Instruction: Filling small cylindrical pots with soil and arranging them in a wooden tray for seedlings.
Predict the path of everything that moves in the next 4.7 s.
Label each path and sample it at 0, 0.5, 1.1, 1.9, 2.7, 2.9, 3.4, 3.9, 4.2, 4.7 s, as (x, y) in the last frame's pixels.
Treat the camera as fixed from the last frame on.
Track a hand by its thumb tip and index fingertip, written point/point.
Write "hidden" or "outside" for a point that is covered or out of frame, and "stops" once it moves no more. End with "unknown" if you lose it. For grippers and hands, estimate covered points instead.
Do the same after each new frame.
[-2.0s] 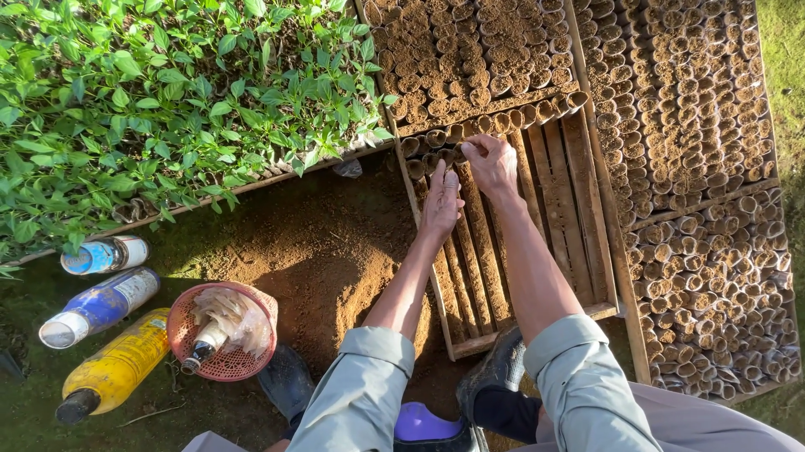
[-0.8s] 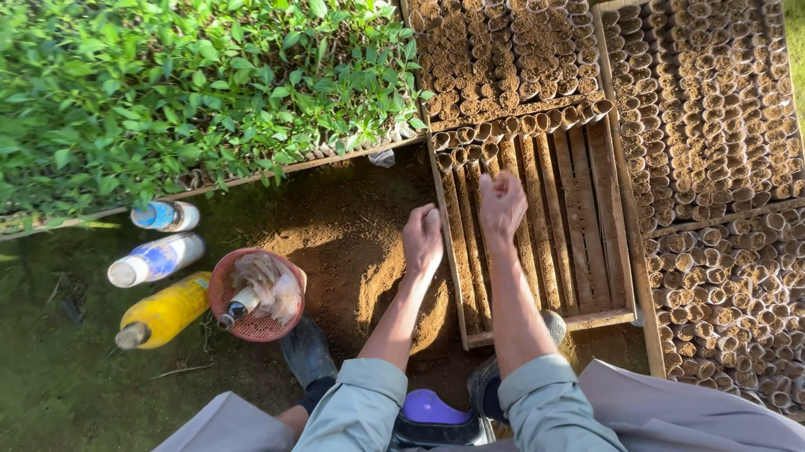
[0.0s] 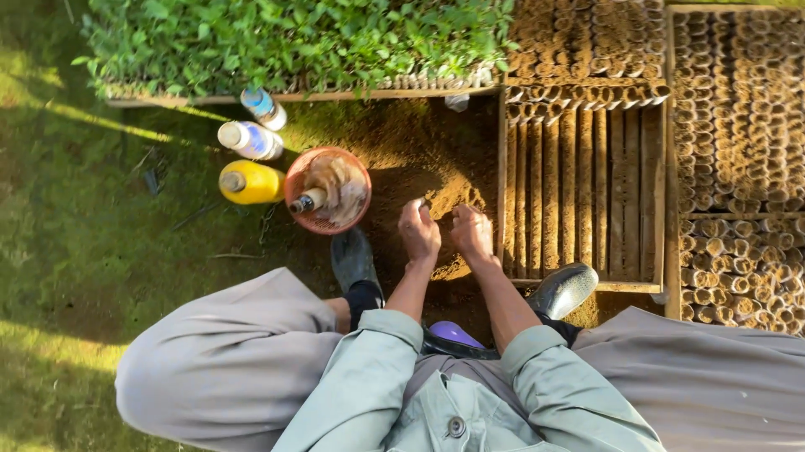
small plastic sleeve pot: (457, 102) (457, 102) (468, 110) (451, 195) (479, 203) (481, 199) (472, 203) (477, 205) (474, 209) (471, 217)
left hand: (423, 205)/(425, 202) (414, 196)/(414, 193) (419, 185)/(418, 181) (443, 186)/(449, 191) (460, 200)/(458, 205) (476, 208)/(477, 205) (464, 201)/(464, 204) (477, 211)/(475, 214) (462, 206)/(468, 206) (463, 205)/(468, 206)
right hand: (454, 213)/(452, 222) (456, 196)/(459, 192) (467, 124)/(471, 112) (471, 199)/(465, 193) (483, 205)/(490, 192) (484, 203)/(494, 191) (483, 204)/(490, 193) (481, 198)/(484, 197) (483, 202)/(484, 202) (464, 211)/(477, 207)

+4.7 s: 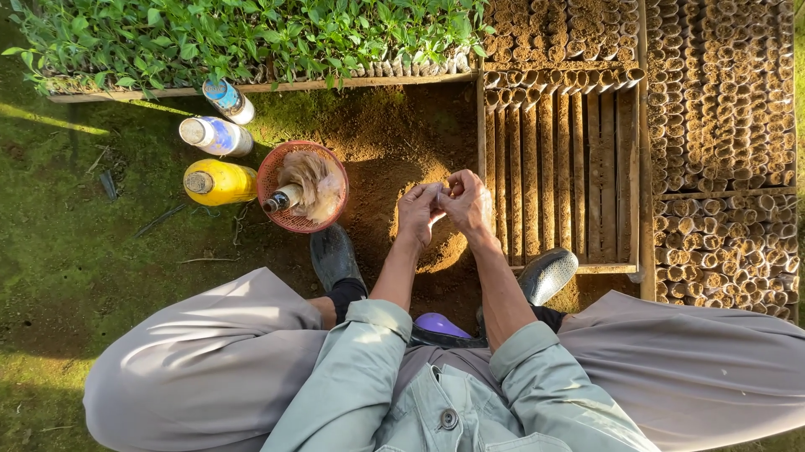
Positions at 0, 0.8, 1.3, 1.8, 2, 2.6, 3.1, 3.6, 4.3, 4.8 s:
small plastic sleeve pot: (443, 195) (407, 195) (408, 195) (420, 193) stops
left hand: (434, 183)/(439, 184) (395, 182)/(398, 181) (395, 181)/(399, 181) (409, 179)/(412, 179) (406, 180)/(410, 179) (409, 180)/(412, 180) (408, 179)/(412, 180) (408, 181)/(416, 182) stops
right hand: (435, 189)/(448, 185) (406, 249)/(418, 227) (427, 219)/(427, 212) (429, 185)/(427, 182) (430, 187)/(426, 181) (430, 186)/(421, 183) (432, 186)/(420, 183) (436, 192)/(427, 183) (428, 187)/(426, 182) (424, 191)/(427, 184)

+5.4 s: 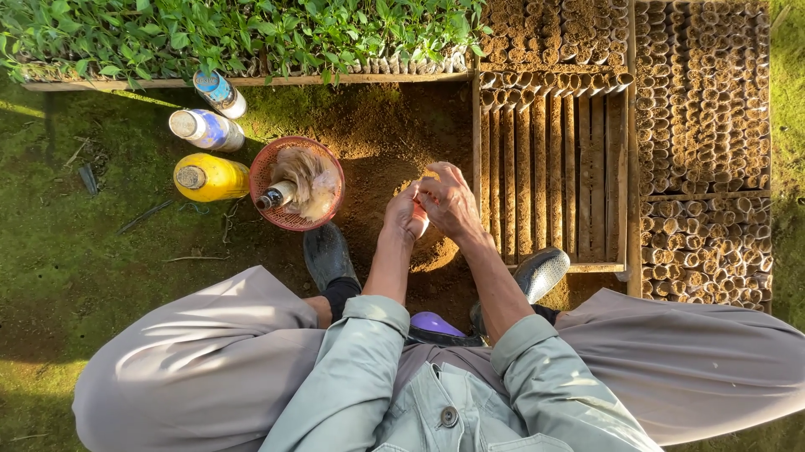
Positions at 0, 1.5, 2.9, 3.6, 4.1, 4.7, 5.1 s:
small plastic sleeve pot: (420, 192) (417, 185) (421, 181) (421, 184) (402, 182) (404, 179) (416, 182)
left hand: (410, 183)/(418, 183) (406, 176)/(413, 174) (409, 177)/(418, 174) (411, 176)/(420, 176) (387, 179)/(399, 173) (386, 175)/(402, 169) (398, 175)/(413, 169)
right hand: (420, 190)/(421, 195) (421, 177)/(432, 176) (437, 180)/(422, 173) (425, 181)/(433, 167) (410, 234)/(422, 229) (428, 211)/(427, 205) (424, 176)/(418, 173)

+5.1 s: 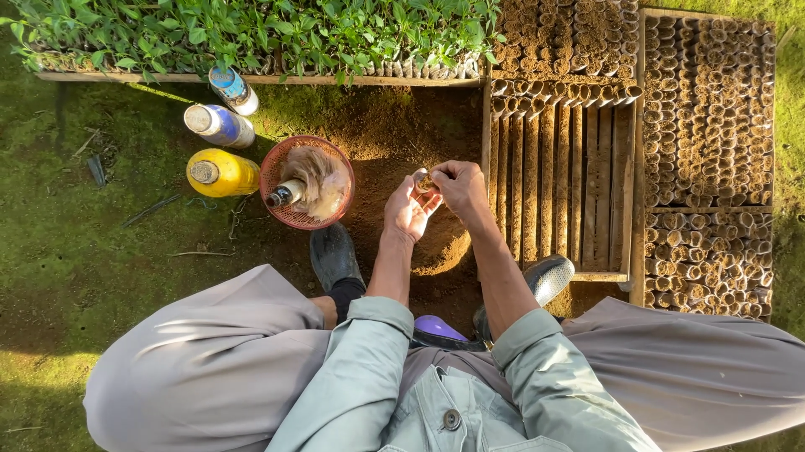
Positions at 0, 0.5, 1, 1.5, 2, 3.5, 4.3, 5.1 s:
small plastic sleeve pot: (424, 182) (426, 180) (427, 182) (407, 177) (411, 177) (408, 180) (429, 177) (463, 173)
left hand: (406, 175)/(421, 170) (410, 176)/(421, 173) (414, 174)/(428, 174) (392, 175)/(409, 171) (395, 173)/(412, 170) (392, 175)/(406, 169) (416, 170)/(424, 164) (457, 161)/(462, 164)
right hand: (434, 177)/(428, 173) (436, 177)/(425, 173) (428, 176)/(434, 171) (416, 244)/(421, 235) (431, 210)/(431, 203) (417, 240)/(420, 239) (428, 170)/(435, 165) (472, 164)/(471, 158)

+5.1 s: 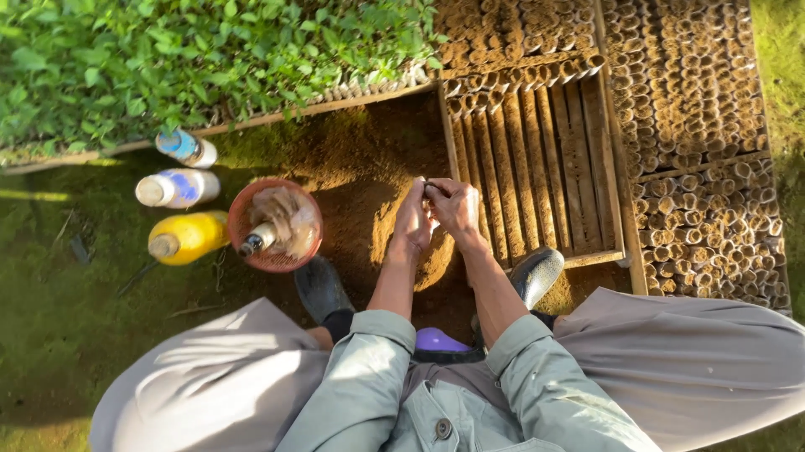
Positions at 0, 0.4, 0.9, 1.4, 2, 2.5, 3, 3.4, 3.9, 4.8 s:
small plastic sleeve pot: (429, 191) (509, 122) (496, 100) stops
left hand: (419, 181)/(427, 181) (489, 119)/(481, 125) (498, 95)/(494, 105) (491, 100)/(486, 112) (422, 173)/(422, 170) (379, 224)/(379, 221) (360, 230)/(361, 234) (304, 244)/(323, 242) (295, 252)/(320, 246) (387, 209)/(392, 222)
right hand: (428, 187)/(426, 181) (517, 113)/(516, 109) (499, 89)/(497, 86) (498, 90)/(498, 88) (461, 151)/(459, 150) (403, 229)/(405, 237) (394, 231)/(404, 240) (346, 222)/(347, 222) (272, 226)/(268, 224) (395, 215)/(405, 218)

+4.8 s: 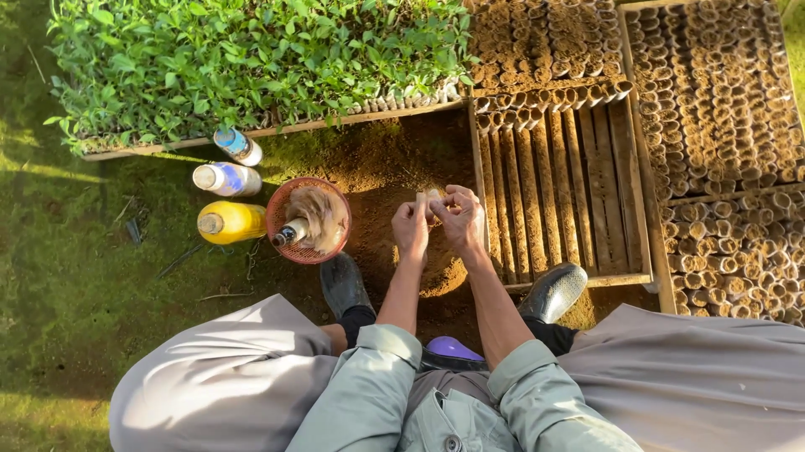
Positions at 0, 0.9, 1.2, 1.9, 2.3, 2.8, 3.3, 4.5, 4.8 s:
empty translucent plastic sleeve pot: (433, 201) (430, 205) (434, 208) (436, 212) (434, 211) (430, 210) (429, 213) (411, 212) (408, 211)
left hand: (422, 196)/(426, 210) (417, 209)/(414, 209) (435, 210)/(435, 204) (435, 201)/(434, 207) (427, 203)/(428, 207) (428, 209)/(425, 201) (421, 211)/(422, 215) (406, 211)/(404, 211) (409, 211)/(409, 213)
right hand: (430, 200)/(439, 205) (438, 204)/(438, 206) (436, 203)/(436, 206) (445, 204)/(445, 210) (443, 206)/(442, 209) (439, 209)/(436, 210) (440, 214)/(436, 216) (418, 254)/(414, 255) (439, 225)/(435, 219)

